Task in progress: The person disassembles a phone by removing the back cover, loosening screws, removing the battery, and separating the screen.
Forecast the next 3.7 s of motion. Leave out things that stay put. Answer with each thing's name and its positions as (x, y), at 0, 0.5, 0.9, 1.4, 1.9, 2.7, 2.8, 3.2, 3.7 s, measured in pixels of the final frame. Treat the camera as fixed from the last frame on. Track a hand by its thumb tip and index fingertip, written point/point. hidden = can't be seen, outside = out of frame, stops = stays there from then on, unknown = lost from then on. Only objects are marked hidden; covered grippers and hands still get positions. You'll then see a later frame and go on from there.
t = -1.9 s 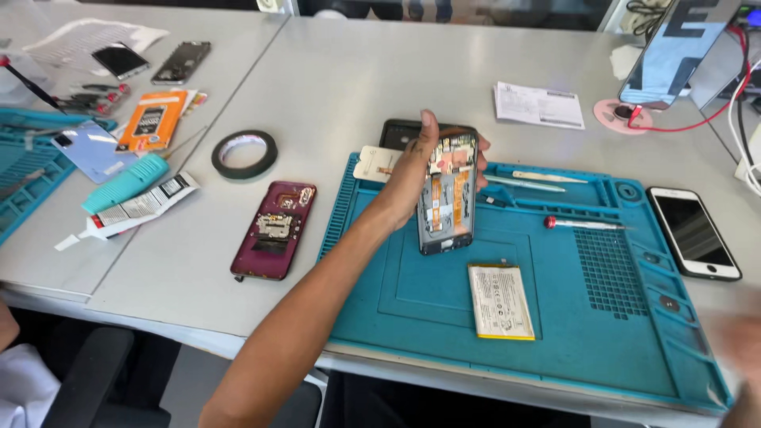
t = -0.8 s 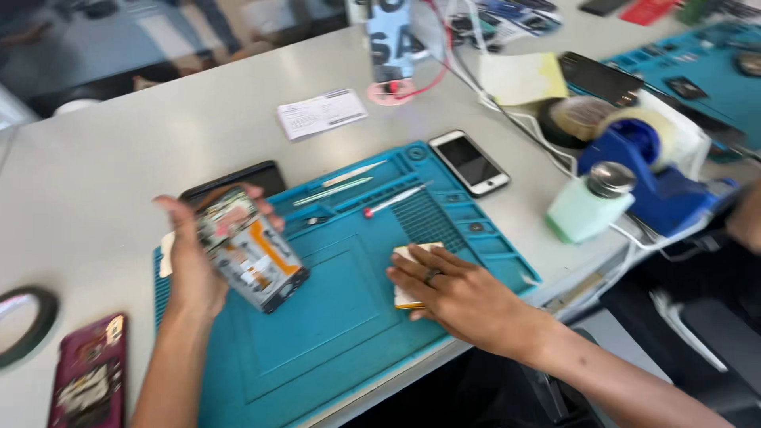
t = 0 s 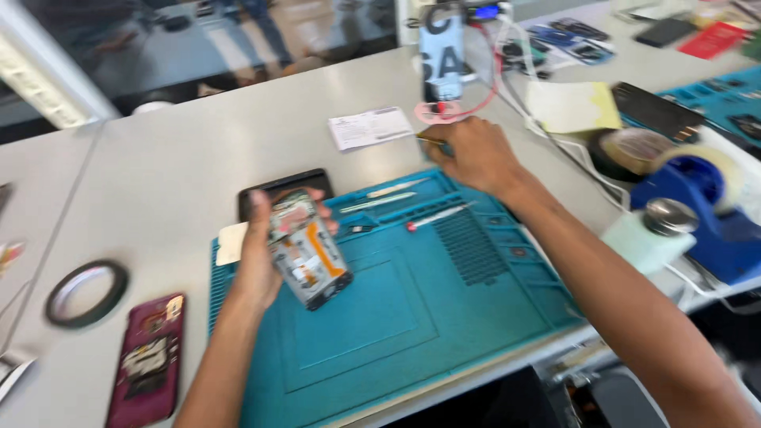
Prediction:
white and yellow phone battery: (430, 140) (415, 145) (406, 147) stops
grey phone midframe: (307, 251) (307, 246) (307, 232) (311, 229) (325, 207) (326, 204) (326, 206) (358, 185) (355, 168)
phone screen panel with flex cable: hidden hidden hidden hidden (328, 211) (323, 209) (322, 211) (338, 233) (306, 231)
left hand: (246, 197)/(317, 194) (261, 197)/(339, 200) (223, 199)/(321, 183) (252, 197)/(304, 187) (326, 212)/(318, 185) (337, 216)/(319, 183) (337, 218)/(319, 184) (341, 233)/(322, 205) (285, 197)/(314, 181)
right hand: (427, 153)/(424, 149) (387, 154)/(389, 149) (349, 255)/(340, 237) (346, 267)/(339, 241) (378, 211)/(367, 212) (372, 218)/(365, 227) (370, 220)/(364, 229) (404, 178)/(389, 198) (382, 173)/(381, 180)

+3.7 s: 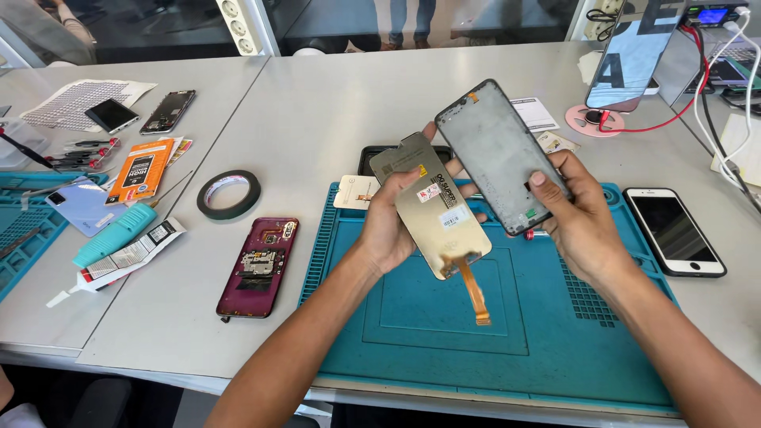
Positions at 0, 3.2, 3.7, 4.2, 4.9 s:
grey phone midframe: (502, 157) (442, 211) (410, 190) (418, 181) (399, 183)
left hand: (424, 165)/(454, 158) (431, 184)/(421, 169) (410, 175)/(388, 150) (413, 161)/(411, 145) (399, 156)/(401, 158)

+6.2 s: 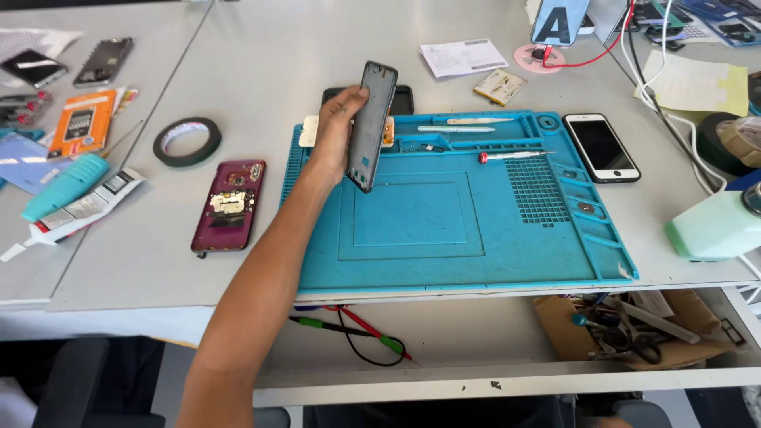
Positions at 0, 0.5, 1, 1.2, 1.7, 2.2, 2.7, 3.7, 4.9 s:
grey phone midframe: (371, 126) (366, 123) (388, 122) (433, 155) (428, 220) (416, 202) (408, 200) stops
white desk drawer: hidden (506, 321) (452, 306) stops
thin metal scraping tool: hidden hidden hidden hidden (494, 242) (482, 232) (458, 222) (446, 223) (377, 228)
left hand: (369, 88)/(374, 96) (368, 94)/(370, 91) (385, 120)/(369, 83) (419, 145)/(426, 97) (435, 218)/(477, 172) (427, 202)/(463, 171) (422, 193)/(452, 169) (422, 193)/(452, 170) (419, 196)/(445, 171)

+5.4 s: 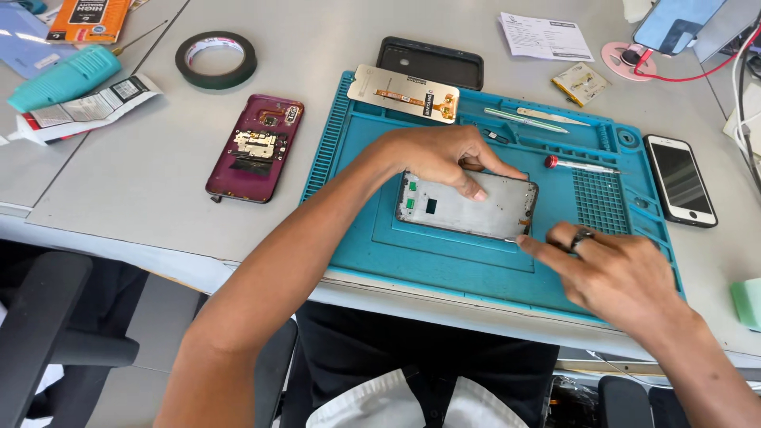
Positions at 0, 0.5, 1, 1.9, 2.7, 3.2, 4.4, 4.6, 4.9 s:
grey phone midframe: (466, 203) (466, 201) (469, 206) (466, 205) (465, 203) (472, 203) (505, 147) stops
thin metal scraping tool: (512, 240) (430, 227) (468, 235) (467, 233) (457, 230) (531, 242) (478, 212) stops
left hand: (484, 197)/(527, 178) (488, 202)/(527, 184) (487, 204)/(530, 186) (486, 199)/(521, 178) (484, 201)/(525, 184) (461, 216)/(528, 177) (510, 154)/(517, 86) (509, 149)/(521, 81) (507, 149)/(513, 83)
right hand: (578, 248)/(520, 239) (486, 236)/(448, 225) (538, 247)/(485, 232) (517, 246)/(485, 246) (518, 238)/(468, 229) (608, 249)/(547, 238) (514, 213)/(488, 212) (513, 214)/(486, 212) (519, 212)/(486, 212)

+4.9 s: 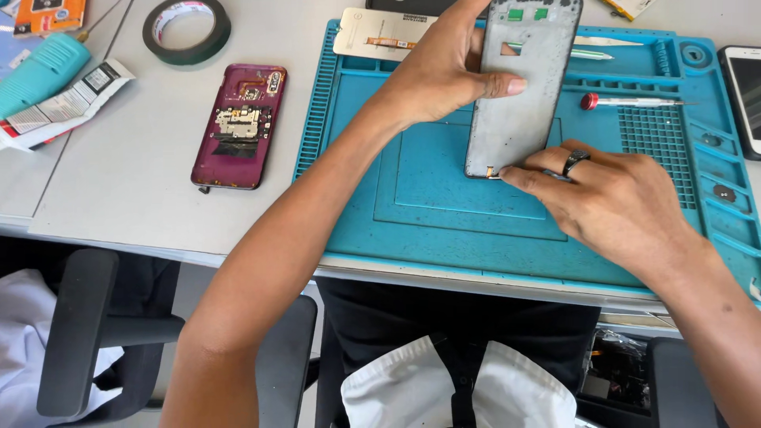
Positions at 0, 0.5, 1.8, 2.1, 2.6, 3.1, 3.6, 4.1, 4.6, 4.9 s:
grey phone midframe: (521, 86) (521, 83) (500, 91) (499, 91) (495, 96) (494, 95) (492, 94) (503, 74) (473, 141) (466, 157)
thin metal scraping tool: (496, 176) (475, 174) (473, 174) (476, 176) (471, 175) (471, 174) (514, 166) (570, 156) (564, 173) (541, 188)
left hand: (530, 89)/outside (536, 88)/outside (511, 83)/(497, 19) (510, 83)/(493, 22) (502, 85)/(483, 32) (500, 86)/(480, 33) (502, 86)/(479, 33) (522, 72)/outside (522, 122)/(562, 49) (498, 160)/(559, 122)
right hand: (548, 167)/(505, 171) (543, 165)/(493, 169) (527, 189)/(487, 168) (516, 183)/(484, 178) (520, 186)/(477, 173) (521, 190)/(478, 171) (502, 182)/(478, 162) (591, 164)/(567, 152) (608, 180)/(576, 172) (587, 191)/(555, 185)

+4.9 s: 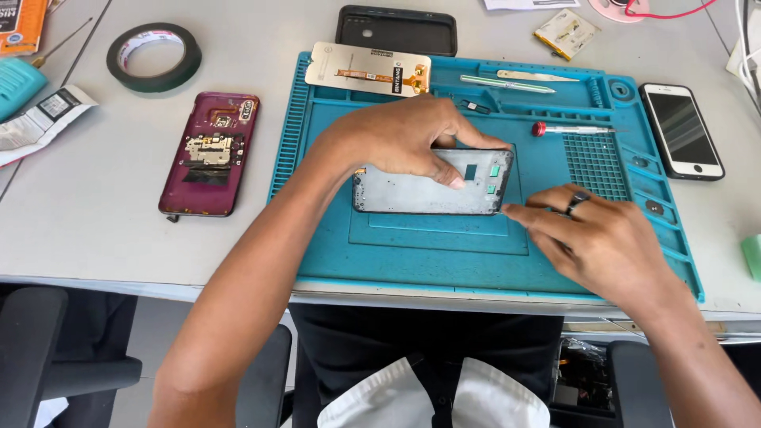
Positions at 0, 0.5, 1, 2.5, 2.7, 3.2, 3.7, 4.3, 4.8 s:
thin metal scraping tool: (499, 210) (497, 215) (497, 215) (463, 214) (425, 214) (456, 217) (474, 217) (389, 215) (405, 214)
left hand: (460, 186)/(511, 152) (462, 185)/(511, 151) (465, 187)/(510, 151) (457, 185)/(504, 151) (458, 186)/(504, 153) (458, 189)/(502, 150) (458, 188)/(501, 152) (430, 193)/(458, 173) (435, 191)/(465, 170)
right hand: (540, 212)/(511, 208) (531, 218)/(507, 212) (531, 211)/(511, 212) (513, 203)/(474, 207) (476, 207)/(445, 209) (502, 207)/(465, 211) (521, 208)/(484, 210) (434, 205)/(414, 220) (445, 207)/(427, 218)

